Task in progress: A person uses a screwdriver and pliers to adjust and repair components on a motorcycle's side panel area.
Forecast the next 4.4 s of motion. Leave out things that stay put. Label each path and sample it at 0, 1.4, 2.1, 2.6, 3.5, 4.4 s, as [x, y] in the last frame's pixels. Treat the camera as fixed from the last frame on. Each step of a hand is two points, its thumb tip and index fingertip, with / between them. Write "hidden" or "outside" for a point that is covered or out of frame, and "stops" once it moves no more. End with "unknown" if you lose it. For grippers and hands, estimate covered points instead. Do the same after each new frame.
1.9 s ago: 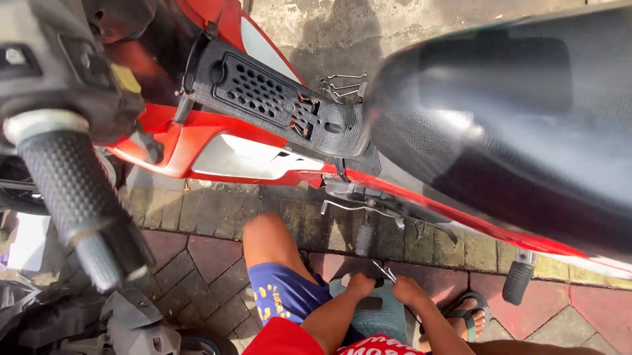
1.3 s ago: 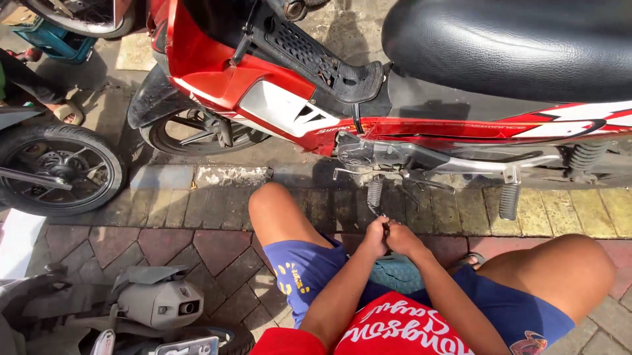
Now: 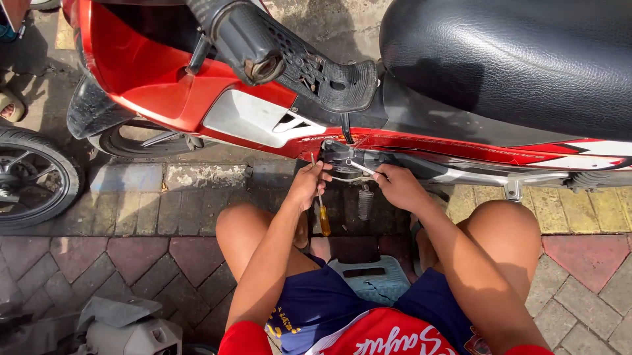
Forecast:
silver combination wrench: [365, 170] [365, 157] [366, 155] [368, 151] [367, 152] [362, 159]
yellow-handled screwdriver: [321, 200] [330, 166] [341, 166] stops
left hand: [320, 162]/[331, 167] [337, 163]/[344, 145] [350, 165]/[352, 140] [350, 166]/[352, 142] [350, 176]/[353, 144] [348, 173]/[349, 144]
right hand: [378, 174]/[375, 172] [376, 168]/[375, 162] [375, 160]/[376, 159] [379, 156]/[381, 155] [377, 159]/[383, 159] [371, 174]/[372, 170]

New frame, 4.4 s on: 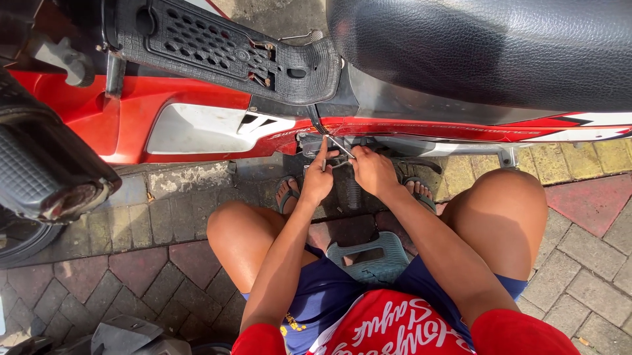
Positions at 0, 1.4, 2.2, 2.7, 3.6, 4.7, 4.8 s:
silver combination wrench: [342, 148] [329, 159] [320, 156] [318, 153] [309, 147] [315, 145] [316, 144]
yellow-handled screwdriver: [323, 166] [309, 181] [303, 175] [301, 170] [285, 165] [296, 163] [297, 162]
left hand: [327, 169]/[324, 136] [326, 181]/[329, 179] [307, 172]/[308, 170] [304, 166]/[306, 164] [291, 154]/[292, 151] [300, 156]/[302, 152] [299, 156]/[302, 152]
right hand: [353, 162]/[355, 157] [327, 165]/[323, 164] [318, 160]/[313, 159] [315, 155]/[309, 154] [313, 146]/[303, 145] [316, 144]/[308, 145] [316, 143]/[309, 146]

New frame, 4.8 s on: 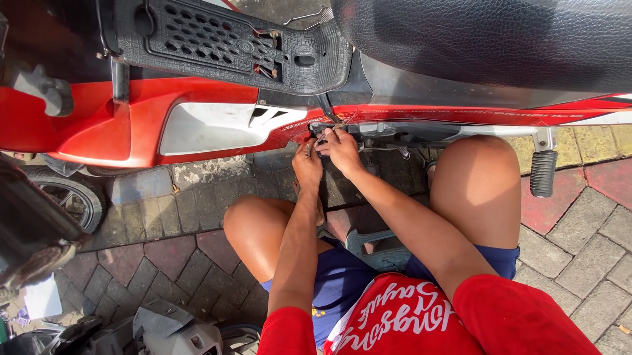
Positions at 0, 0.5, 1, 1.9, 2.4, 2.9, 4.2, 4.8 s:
silver combination wrench: [329, 131] [339, 132] [343, 142] [327, 138] [322, 143] [330, 142] [325, 143] [330, 140]
yellow-handled screwdriver: [310, 150] [317, 150] [327, 158] [303, 166] [304, 166] [314, 163] [312, 158] [318, 156]
left hand: [313, 144]/[315, 139] [324, 147]/[319, 145] [330, 154]/[334, 153] [303, 160]/[308, 151] [304, 160]/[309, 151] [316, 157]/[318, 151] [312, 154]/[314, 150] [318, 153]/[323, 151]
right hand: [329, 130]/[322, 133] [337, 135]/[336, 135] [340, 146]/[344, 145] [322, 140]/[320, 141] [319, 141]/[319, 144] [324, 143]/[327, 147] [325, 136]/[322, 146] [329, 139]/[324, 156]

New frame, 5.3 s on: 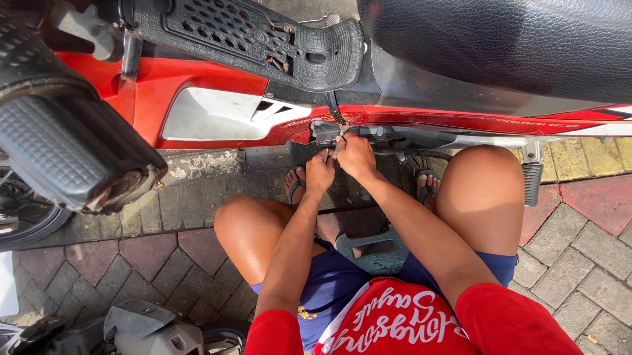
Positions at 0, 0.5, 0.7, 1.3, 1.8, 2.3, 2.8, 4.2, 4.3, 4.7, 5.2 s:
silver combination wrench: [340, 138] [350, 141] [350, 140] [347, 133] [354, 126] [349, 141] [337, 145] [325, 146] [325, 144] [329, 145] [338, 133]
yellow-handled screwdriver: [326, 156] [346, 159] [348, 158] [329, 158] [327, 156] [326, 157] [313, 161] [292, 157] [292, 158] [305, 163] [310, 159]
left hand: [334, 155]/[337, 155] [356, 158]/[359, 160] [359, 158]/[361, 161] [340, 161]/[343, 160] [335, 157]/[340, 156] [334, 158]/[337, 159] [318, 161]/[322, 160] [298, 153]/[302, 153] [297, 153]/[301, 153] [313, 163]/[314, 164] [318, 161]/[316, 161]
right hand: [341, 139]/[342, 149] [351, 140]/[354, 140] [352, 140]/[356, 138] [349, 137]/[350, 134] [360, 134]/[360, 129] [350, 147]/[344, 147] [338, 138]/[333, 138] [334, 132]/[328, 131] [336, 131]/[327, 130] [332, 131]/[326, 132] [340, 143]/[336, 134]

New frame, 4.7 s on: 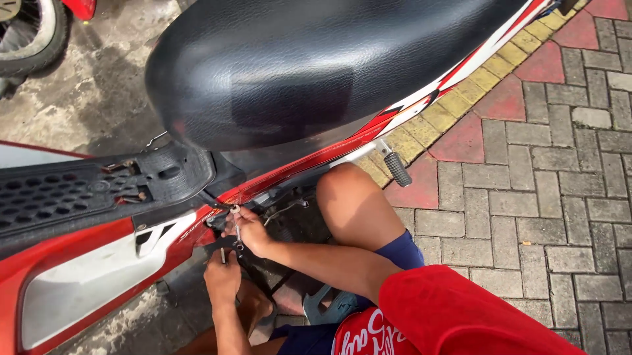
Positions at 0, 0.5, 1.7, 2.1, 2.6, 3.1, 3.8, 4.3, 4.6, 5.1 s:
silver combination wrench: [237, 227] [238, 214] [235, 218] [238, 209] [241, 203] [241, 219] [236, 224] [238, 222] [239, 205] [243, 205]
yellow-handled screwdriver: [223, 257] [226, 250] [226, 246] [227, 247] [234, 242] [229, 248] [230, 251] stops
left hand: [230, 253]/[233, 252] [234, 248]/[234, 248] [236, 245]/[233, 243] [236, 245]/[233, 244] [236, 240]/[235, 238] [231, 246]/[230, 242] [232, 249]/[229, 245] [231, 251]/[229, 246] [233, 251]/[229, 246] [237, 250]/[233, 246]
right hand: [233, 214]/[228, 218] [245, 221]/[237, 215] [240, 222]/[238, 224] [245, 213]/[244, 218] [245, 205]/[238, 209] [237, 209]/[230, 217] [237, 205]/[230, 211] [237, 204]/[229, 212] [239, 203]/[234, 212] [244, 205]/[245, 208]

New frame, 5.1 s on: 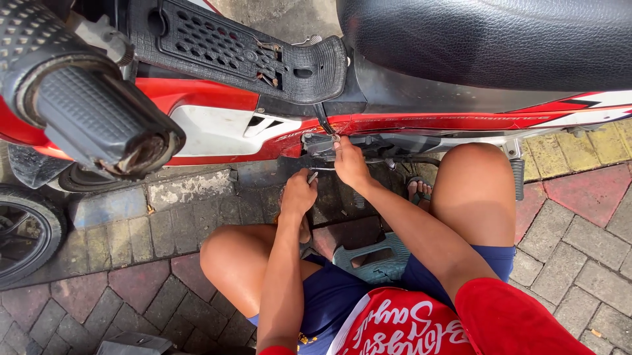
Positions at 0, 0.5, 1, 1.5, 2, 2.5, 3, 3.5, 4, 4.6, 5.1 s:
silver combination wrench: [337, 143] [332, 162] [328, 160] [336, 142] [337, 164] [329, 159] [326, 157] [326, 159] [335, 151] [341, 164] [338, 155]
yellow-handled screwdriver: [311, 178] [313, 177] [311, 178] [312, 179] [316, 178] [314, 178] [313, 178] [313, 179] [313, 179] [314, 175] [306, 152]
left hand: [314, 179]/[311, 174] [316, 178]/[313, 173] [313, 178]/[311, 174] [314, 178]/[312, 174] [318, 179]/[315, 173] [315, 177]/[313, 172] [316, 179]/[313, 175] [316, 178]/[312, 173] [319, 180]/[312, 175] [318, 173]/[314, 168] [318, 146]/[316, 144]
right hand: [338, 144]/[337, 147] [333, 142]/[328, 148] [332, 140]/[326, 144] [336, 146]/[340, 146] [336, 145]/[324, 149] [336, 141]/[326, 140] [336, 141]/[327, 140] [334, 141]/[327, 140] [333, 140]/[328, 144] [337, 143]/[329, 146] [338, 157]/[335, 158]

